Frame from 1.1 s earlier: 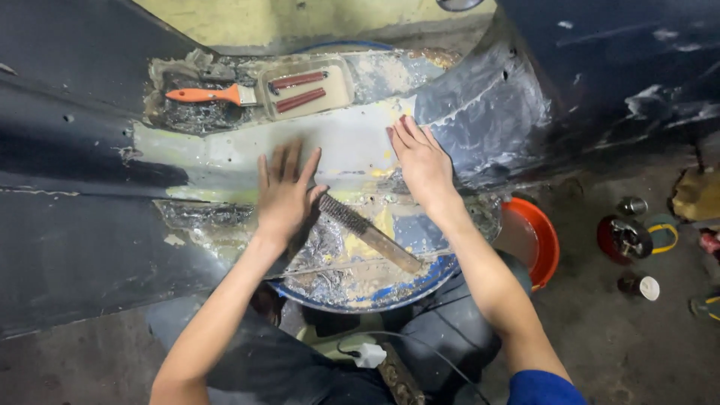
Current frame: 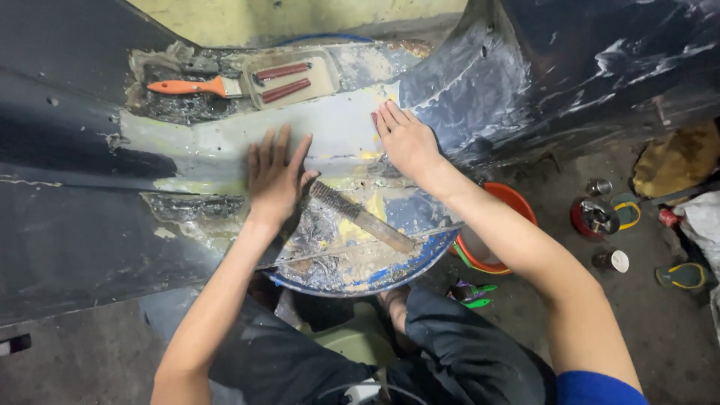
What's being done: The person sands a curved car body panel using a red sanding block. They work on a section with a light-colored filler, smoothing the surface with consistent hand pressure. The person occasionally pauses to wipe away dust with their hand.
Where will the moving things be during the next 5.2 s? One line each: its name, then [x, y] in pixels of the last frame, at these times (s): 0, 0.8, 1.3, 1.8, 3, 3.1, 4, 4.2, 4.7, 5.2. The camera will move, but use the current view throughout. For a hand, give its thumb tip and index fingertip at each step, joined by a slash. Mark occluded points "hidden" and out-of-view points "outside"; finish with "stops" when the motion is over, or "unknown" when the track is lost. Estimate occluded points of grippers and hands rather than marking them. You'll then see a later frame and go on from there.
red sanding block: [384, 113] [385, 111] [394, 114] [393, 114] [395, 100] [408, 115] [391, 120] [397, 130] [381, 128] [360, 150]
left hand: [318, 172]/[311, 136] [319, 172]/[310, 135] [320, 173]/[311, 135] [319, 171]/[312, 132] [287, 148]/[271, 121] [287, 150]/[271, 122] [291, 156]/[282, 126] [294, 155]/[284, 127] [294, 152]/[283, 124] [329, 168]/[285, 120]
right hand: [386, 132]/[376, 112] [387, 133]/[376, 111] [394, 136]/[388, 110] [395, 131]/[388, 108] [387, 122]/[385, 104] [399, 142]/[396, 119] [393, 134]/[387, 117] [396, 141]/[393, 137] [368, 137]/[369, 134] [346, 156]/[350, 155]

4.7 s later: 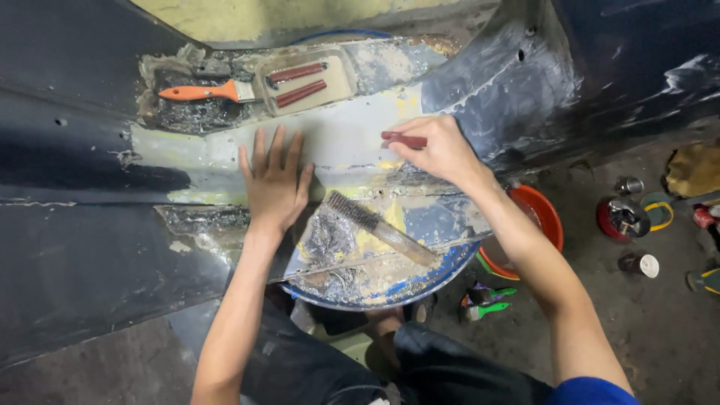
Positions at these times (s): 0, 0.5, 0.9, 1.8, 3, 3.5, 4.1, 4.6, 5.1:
red sanding block: [405, 141] [382, 163] [418, 144] [368, 135] [358, 140] [365, 106] [380, 96] [386, 87] [384, 83]
left hand: [313, 164]/[301, 135] [350, 181]/[304, 131] [285, 157]/[275, 147] [303, 197]/[275, 137] [298, 198]/[266, 136] [302, 197]/[267, 137] stops
right hand: [391, 150]/[392, 147] [368, 170]/[372, 168] [419, 158]/[416, 151] [367, 149]/[378, 139] [352, 142]/[350, 141] [368, 110]/[355, 101] [371, 100]/[374, 87] [386, 88]/[390, 87] [382, 87]/[390, 86]

